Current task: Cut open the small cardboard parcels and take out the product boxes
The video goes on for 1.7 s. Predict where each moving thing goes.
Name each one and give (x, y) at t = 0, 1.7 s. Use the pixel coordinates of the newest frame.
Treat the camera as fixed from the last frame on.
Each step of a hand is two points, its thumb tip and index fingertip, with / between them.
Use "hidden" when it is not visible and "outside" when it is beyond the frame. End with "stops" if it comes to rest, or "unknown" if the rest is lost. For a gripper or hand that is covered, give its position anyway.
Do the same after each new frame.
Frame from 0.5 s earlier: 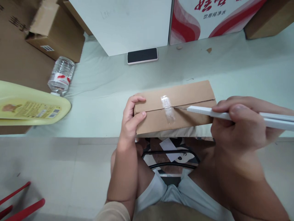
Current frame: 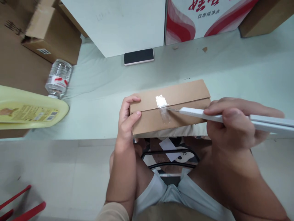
left hand: (141, 113)/(138, 102) (125, 115)/(141, 112)

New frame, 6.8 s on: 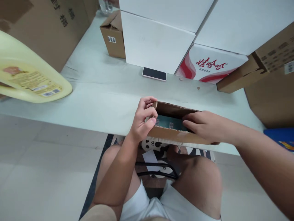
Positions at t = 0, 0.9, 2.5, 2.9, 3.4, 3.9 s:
small brown cardboard parcel: (179, 124) (181, 122) (141, 94) (137, 88) stops
white and teal lint remover box: (170, 124) (175, 119) (280, 105) (188, 124) (192, 124) (186, 104)
left hand: (156, 118)/(153, 124) (153, 115)/(155, 122) (113, 106)/(118, 110) (151, 124)/(147, 118) (183, 135)/(173, 117) (180, 116)/(176, 106)
right hand: (183, 124)/(187, 131) (188, 118)/(190, 122) (285, 120)/(270, 106) (208, 124)/(202, 116) (211, 117)/(202, 112) (189, 122)/(185, 108)

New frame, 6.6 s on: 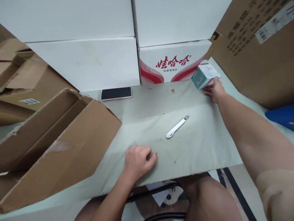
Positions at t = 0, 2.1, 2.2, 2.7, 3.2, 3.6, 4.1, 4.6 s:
small brown cardboard parcel: (57, 150) (235, 89) (233, 88) (227, 81) (220, 73) stops
white and teal lint remover box: (205, 75) (192, 77) (192, 77) (192, 77) hidden hidden hidden hidden
small brown cardboard parcel with label: (30, 92) (30, 92) (30, 92) (30, 92) (30, 92) (30, 92) (30, 92) (19, 101)
left hand: (153, 152)/(145, 161) (158, 158)/(150, 167) (158, 158)/(149, 167) (156, 157)/(146, 165) (154, 157)/(142, 164) (155, 155)/(143, 165) (136, 164)/(128, 175) (118, 166)/(111, 180)
right hand: (216, 78)/(211, 82) (273, 103)/(271, 96) (270, 102)/(266, 96) (270, 90)/(252, 94) (249, 85)/(229, 88) (205, 88)/(206, 90) (103, 112)/(103, 105) (46, 103)/(42, 87)

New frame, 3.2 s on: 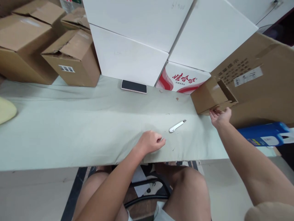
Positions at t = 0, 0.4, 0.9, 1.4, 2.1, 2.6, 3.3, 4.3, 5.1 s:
white utility knife: (177, 126) (177, 126) (177, 126) (177, 126) (177, 126) (177, 126) (184, 109) (203, 143) (197, 151)
small brown cardboard parcel with label: (73, 59) (73, 59) (73, 59) (76, 65) (150, 117) (155, 124) (164, 127) (179, 135) (179, 135)
left hand: (164, 140)/(155, 143) (164, 139)/(155, 144) (154, 140)/(145, 147) (144, 137)/(136, 147) (101, 117)/(102, 118) (131, 122)/(124, 97) (151, 134)/(140, 120) (161, 146)/(153, 130) (161, 146)/(153, 130)
right hand: (228, 108)/(216, 107) (202, 103)/(201, 105) (131, 97)/(129, 92) (82, 75)/(81, 60) (176, 124)/(172, 115) (183, 122)/(176, 122) (191, 116)/(186, 112) (194, 142)/(188, 143) (188, 148)/(183, 151)

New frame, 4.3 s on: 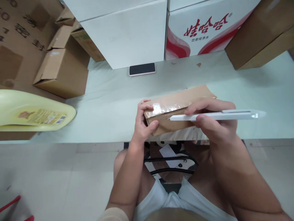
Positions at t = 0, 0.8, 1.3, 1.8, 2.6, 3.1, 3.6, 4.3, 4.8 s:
white utility knife: (216, 116) (204, 126) (221, 125) (222, 91) (208, 93) stops
small brown cardboard parcel with label: (179, 109) (179, 110) (179, 110) (178, 109) (169, 111) (173, 110) (192, 123) (197, 119) (165, 93)
white Super Meal box: hidden hidden hidden (179, 105) (176, 106) (173, 111) (184, 115) (196, 119) (191, 107)
left hand: (160, 124)/(152, 109) (159, 124)/(152, 109) (160, 123)/(151, 107) (148, 113)/(139, 111) (123, 116)/(144, 117) (127, 119)/(135, 116) (158, 142)/(156, 131) (157, 128)/(148, 121) (105, 110)/(115, 127)
right hand: (191, 115)/(184, 118) (185, 123)/(178, 128) (195, 122)/(190, 127) (211, 97)/(215, 93) (231, 106)/(198, 108) (230, 108)/(208, 107) unknown

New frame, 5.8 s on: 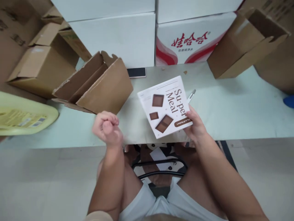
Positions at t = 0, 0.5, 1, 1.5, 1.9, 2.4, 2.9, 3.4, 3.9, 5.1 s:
small brown cardboard parcel with label: (96, 85) (96, 85) (96, 85) (96, 85) (96, 85) (96, 85) (96, 85) (96, 85) (96, 85) (254, 89)
white Super Meal box: (165, 107) (158, 145) (156, 97) (154, 23) outside (239, 104) (242, 91) (234, 72) (222, 55) (222, 55)
left hand: (106, 120)/(113, 124) (151, 131)/(151, 120) (144, 108)/(140, 106) (113, 76)/(115, 59) (103, 86)/(100, 50) (151, 126)/(150, 130) (158, 126)/(151, 132) (161, 121)/(153, 126) (158, 120)/(151, 126) (148, 129)/(149, 135)
right hand: (183, 112)/(177, 104) (167, 134)/(162, 127) (167, 117)/(168, 107) (177, 82)/(179, 49) (196, 89)/(199, 39) (260, 111)/(265, 117) (257, 95)/(249, 100) (248, 77)/(245, 78) (212, 73)/(210, 74) outside/(289, 99)

